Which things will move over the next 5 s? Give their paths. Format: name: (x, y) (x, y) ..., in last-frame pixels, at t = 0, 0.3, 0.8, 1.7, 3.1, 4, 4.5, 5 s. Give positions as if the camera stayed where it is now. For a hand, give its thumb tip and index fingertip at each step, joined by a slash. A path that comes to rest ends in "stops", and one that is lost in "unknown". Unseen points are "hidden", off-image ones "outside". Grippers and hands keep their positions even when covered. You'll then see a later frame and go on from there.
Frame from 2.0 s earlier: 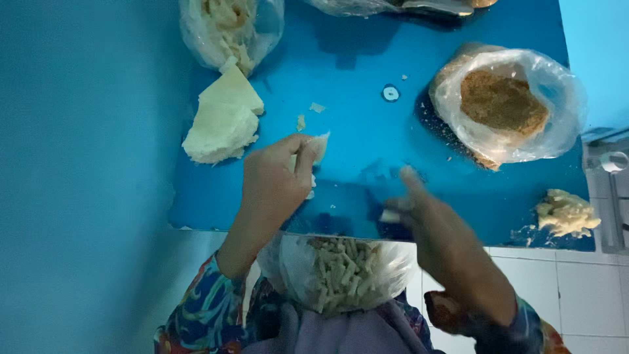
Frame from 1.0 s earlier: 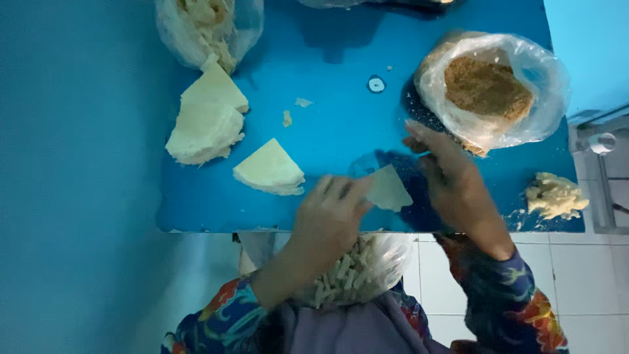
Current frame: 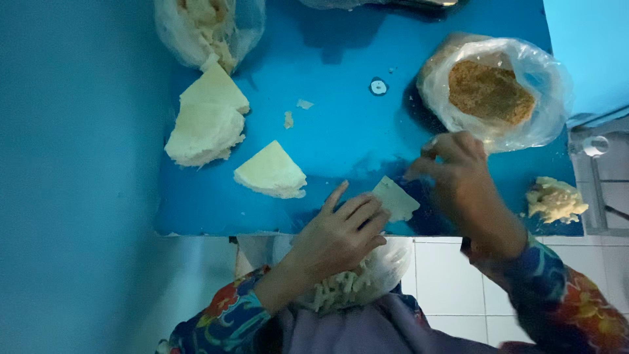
thin triangular pastry wrapper: (394, 201) (374, 206) (358, 187) (387, 217) (361, 209) (365, 204) (361, 195) (359, 194)
left hand: (381, 245)/(384, 218) (362, 245)/(364, 219) (346, 228)/(346, 202) (375, 246)/(369, 225) (344, 218)/(338, 216) (353, 220)/(358, 213) (348, 211)/(350, 203) (350, 196)/(350, 195)
right hand: (427, 179)/(410, 173) (378, 190)/(369, 188) (375, 179)/(358, 158) (437, 127)/(441, 106) (383, 214)/(382, 188) (371, 231)/(364, 197) (369, 206)/(367, 183) (364, 199)/(361, 166)

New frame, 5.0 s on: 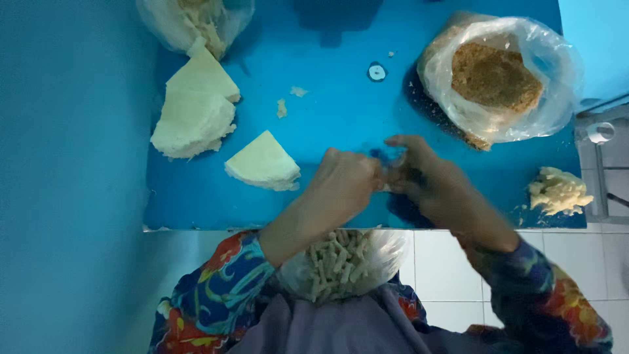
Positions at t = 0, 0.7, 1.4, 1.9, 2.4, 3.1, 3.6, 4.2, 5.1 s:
small stack of triangular pastry wrappers: (263, 163) (263, 163) (273, 166) (278, 169) (262, 165) stops
thin triangular pastry wrapper: (384, 179) (381, 165) hidden hidden hidden hidden hidden hidden hidden
thin triangular pastry wrapper: hidden hidden hidden (286, 156) (359, 154) (378, 195) (376, 195) (376, 195) (368, 195)
left hand: (374, 182)/(373, 180) (378, 186)/(374, 151) (250, 149)/(247, 145) (258, 163)/(250, 145) (338, 155)/(339, 154) (349, 205)/(360, 197) (353, 210)/(359, 199) (353, 209)/(356, 202) (343, 204)/(347, 207)
right hand: (394, 186)/(391, 145) (397, 192)/(391, 154) (295, 203)/(281, 150) (321, 153)/(321, 116) (383, 152)/(382, 109) (532, 254)/(517, 227) (431, 207)/(395, 181) (400, 189)/(376, 181) (434, 86)/(435, 82)

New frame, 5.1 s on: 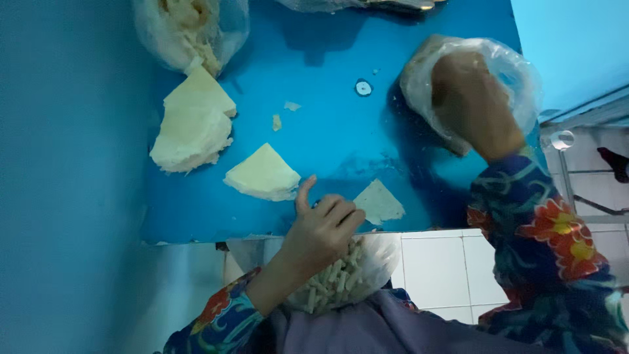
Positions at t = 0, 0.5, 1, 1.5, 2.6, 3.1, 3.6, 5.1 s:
small stack of triangular pastry wrappers: (263, 175) (263, 175) (263, 175) (263, 175) (263, 175) (263, 175) (263, 175) (364, 218)
thin triangular pastry wrapper: (378, 204) (365, 206) (376, 206) (380, 204) (374, 192) (373, 192) (373, 195) hidden
left hand: (352, 215)/(357, 218) (353, 220)/(357, 218) (353, 221)/(361, 219) (363, 227)/(368, 218) (365, 211)/(369, 206) (365, 198)/(363, 199) (356, 208)/(361, 202) (291, 224)/(292, 203)
right hand: (438, 90)/(440, 85) (368, 210)/(370, 204) (401, 217)/(401, 195) (405, 210)/(405, 187) (382, 204)/(385, 176) (379, 205)/(378, 171) (386, 207)/(385, 180) (370, 219)/(373, 162)

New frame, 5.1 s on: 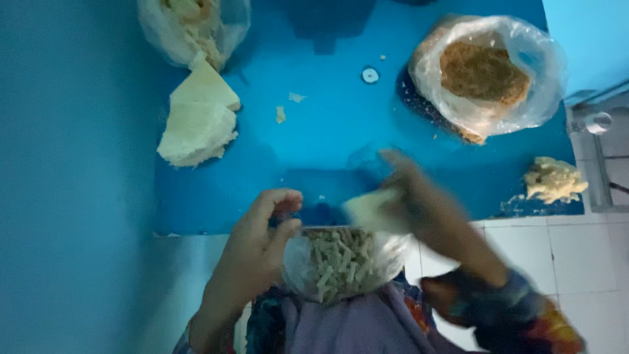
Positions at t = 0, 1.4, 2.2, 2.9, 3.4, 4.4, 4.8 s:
small stack of triangular pastry wrappers: (376, 210) (361, 173) (287, 166) stops
clear plastic bag of small pastry rolls: (341, 265) (341, 265) (341, 265) (347, 254) (346, 255) (345, 252) (347, 245)
left hand: (298, 217)/(298, 195) (354, 182)/(354, 183) (308, 210)/(299, 198) (308, 284)/(313, 269) (300, 271)/(305, 253) (343, 297)/(346, 281) (325, 279)/(327, 267)
right hand: (381, 212)/(384, 151) (372, 186)/(393, 152) (397, 178)/(400, 153) (395, 277)/(388, 257) (403, 248)/(402, 238) (387, 293)/(378, 277) (404, 260)/(391, 247)

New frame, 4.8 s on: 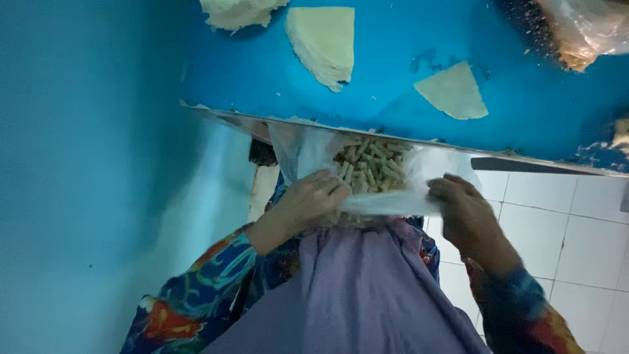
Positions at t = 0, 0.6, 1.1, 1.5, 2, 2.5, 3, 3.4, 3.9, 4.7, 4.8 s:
thin triangular pastry wrapper: (454, 92) (454, 92) (454, 92) (454, 92) (454, 92) (428, 107) (427, 115) (428, 109) (431, 109) (431, 107) (434, 105)
clear plastic bag of small pastry rolls: (371, 175) (371, 180) (380, 180) (378, 178) (410, 175) stops
left hand: (336, 212)/(341, 199) (337, 156)/(332, 141) (294, 132)/(312, 128) (304, 117)/(284, 109) (385, 179)/(392, 159) (409, 148)/(415, 123) (407, 152)/(411, 127) (421, 153)/(426, 125) (420, 149)/(436, 128) (417, 161)/(443, 141) (415, 153)/(432, 132)
right hand: (434, 207)/(423, 188) (406, 155)/(441, 130) (478, 147)/(472, 134) (454, 165)/(455, 164) (476, 190)/(466, 164) (620, 195)/(615, 145) (581, 177)/(565, 144) (453, 134)/(436, 86) (444, 122)/(431, 82) outside outside

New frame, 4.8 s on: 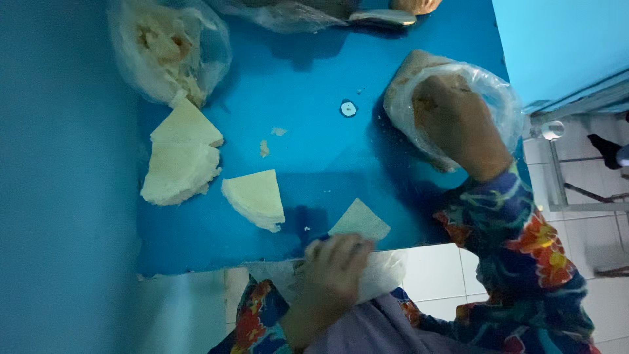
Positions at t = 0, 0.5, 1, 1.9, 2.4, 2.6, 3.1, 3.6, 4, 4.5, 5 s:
thin triangular pastry wrapper: (360, 222) (360, 222) (360, 222) (362, 222) (364, 220) (366, 220) (362, 220) (358, 215) (357, 212) (358, 210) (357, 217)
left hand: (358, 260)/(366, 240) (340, 232)/(331, 230) (339, 231)/(333, 232) (345, 235)/(342, 232) (346, 252)/(351, 230) (351, 255)/(355, 228) (352, 251)/(357, 228) (353, 246)/(354, 226) (352, 242)/(354, 222) (354, 222)/(352, 219) (353, 255)/(350, 229)
right hand: (424, 113)/(422, 96) (427, 114)/(443, 88) (436, 141)/(446, 128) (388, 230)/(390, 217) (390, 230)/(383, 213) (388, 225)/(386, 207) (381, 231)/(381, 201) (380, 247)/(363, 217) (374, 227)/(365, 199) (368, 218)/(365, 183) (370, 231)/(364, 208)

